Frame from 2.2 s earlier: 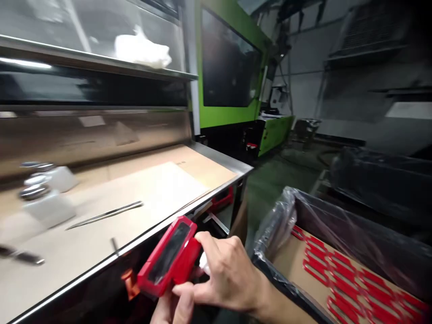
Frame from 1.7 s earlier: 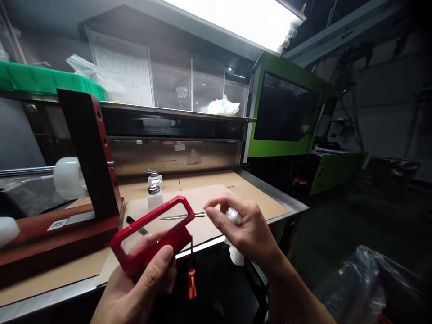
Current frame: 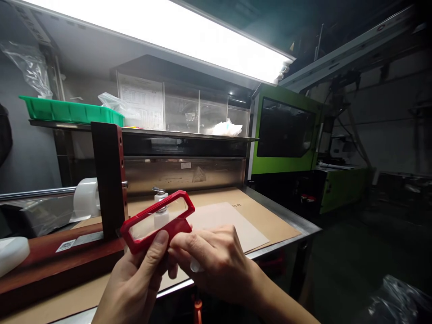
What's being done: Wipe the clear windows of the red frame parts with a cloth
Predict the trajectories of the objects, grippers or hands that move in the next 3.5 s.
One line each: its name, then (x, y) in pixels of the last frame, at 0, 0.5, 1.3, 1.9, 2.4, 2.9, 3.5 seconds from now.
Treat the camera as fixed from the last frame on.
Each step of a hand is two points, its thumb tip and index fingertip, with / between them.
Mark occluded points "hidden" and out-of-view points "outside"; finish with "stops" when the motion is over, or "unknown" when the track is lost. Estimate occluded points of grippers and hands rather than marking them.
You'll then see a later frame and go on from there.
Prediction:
red frame part with clear window: (158, 222) (146, 201) (165, 145) outside outside outside (138, 69)
white wiping cloth: (196, 265) (210, 226) (204, 212) (242, 138) (231, 142) (229, 142) (280, 170)
left hand: (173, 233)/(174, 243) (165, 213)/(160, 211) (179, 160)/(183, 174) unknown
right hand: (173, 255)/(174, 257) (188, 171)/(183, 188) (186, 150)/(196, 164) (205, 59)/(218, 67) (198, 57)/(220, 69) (259, 11)/(240, 57) (205, 137)/(174, 70)

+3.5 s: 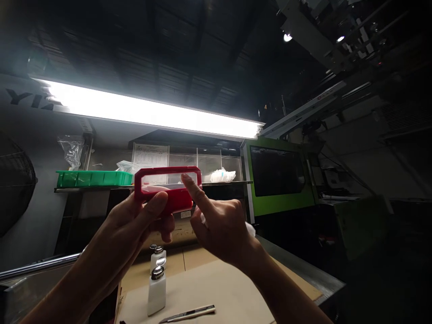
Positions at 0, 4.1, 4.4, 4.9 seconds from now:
white wiping cloth: (249, 230) outside outside outside
right hand: (201, 210)/(183, 177) outside outside outside

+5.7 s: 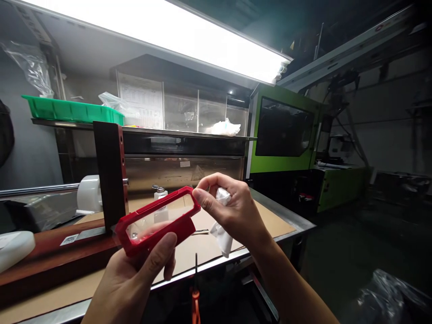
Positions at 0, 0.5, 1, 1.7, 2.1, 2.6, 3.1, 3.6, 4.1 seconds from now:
red frame part with clear window: (159, 221) (161, 212) (159, 212) (162, 156) (155, 94) outside outside (151, 14) (153, 19)
white wiping cloth: (221, 229) (203, 250) (196, 260) (223, 199) (212, 181) (203, 149) (207, 151) (205, 153) (208, 149)
left hand: (170, 238)/(173, 247) (169, 222)/(175, 252) (172, 223)/(182, 229) (172, 166)/(179, 183) (167, 102)/(179, 132) unknown
right hand: (193, 194)/(196, 197) (177, 235)/(175, 237) (170, 247)/(166, 251) (205, 129)/(203, 148) (192, 110)/(203, 123) (174, 63)/(185, 70) (172, 75)/(186, 75) (178, 91)/(184, 84) (158, 83)/(190, 100)

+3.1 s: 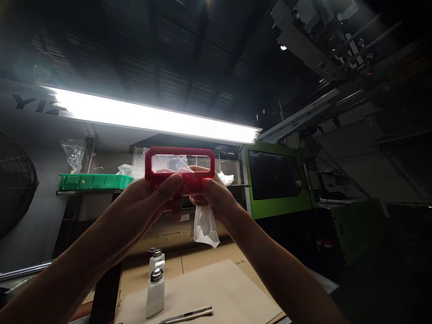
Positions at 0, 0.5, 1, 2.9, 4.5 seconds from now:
red frame part with clear window: (180, 168) (180, 170) (181, 170) (190, 186) (184, 272)
white wiping cloth: (206, 225) (205, 225) (207, 223) (215, 237) outside
right hand: (187, 185)/(194, 184) (189, 189)/(192, 186) (179, 189)/(195, 192) (199, 196)/(210, 212) (182, 296)/(196, 318)

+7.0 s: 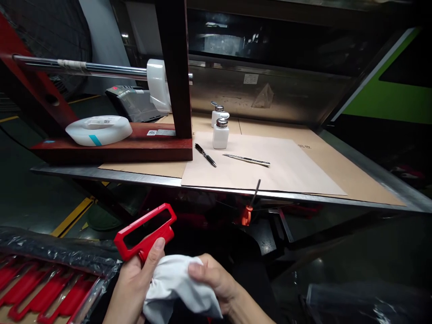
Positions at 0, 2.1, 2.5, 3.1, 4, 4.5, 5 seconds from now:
red frame part with clear window: (146, 232) hidden hidden outside hidden hidden hidden
white wiping cloth: (177, 283) (223, 118) (222, 118) outside hidden hidden hidden
right hand: (190, 274)/(184, 289) (227, 126)/(230, 129) (224, 127)/(229, 127) (291, 13)/outside unknown

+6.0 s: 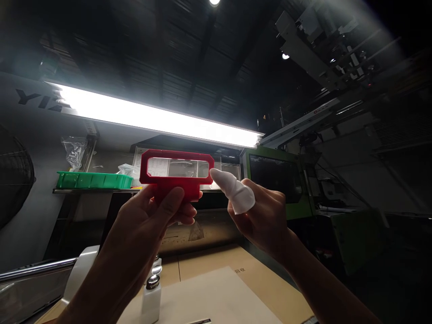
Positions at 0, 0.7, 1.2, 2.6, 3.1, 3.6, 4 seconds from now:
red frame part with clear window: (177, 173) (176, 178) (173, 178) (167, 176) (168, 172) (171, 172) (180, 176)
white wiping cloth: (234, 191) (222, 175) (215, 182) (209, 199) (221, 205) (221, 207) (209, 191)
left hand: (189, 186)/(187, 188) (188, 193)/(187, 194) (185, 194)/(184, 195) (179, 191)/(177, 193) (180, 187)/(180, 189) (180, 187)/(181, 192) (188, 192)/(188, 198)
right hand: (230, 195)/(229, 204) (218, 184)/(219, 183) (215, 187)/(217, 187) (211, 202)/(213, 203) (219, 208)/(225, 218) (222, 210)/(227, 222) (215, 194)/(220, 201)

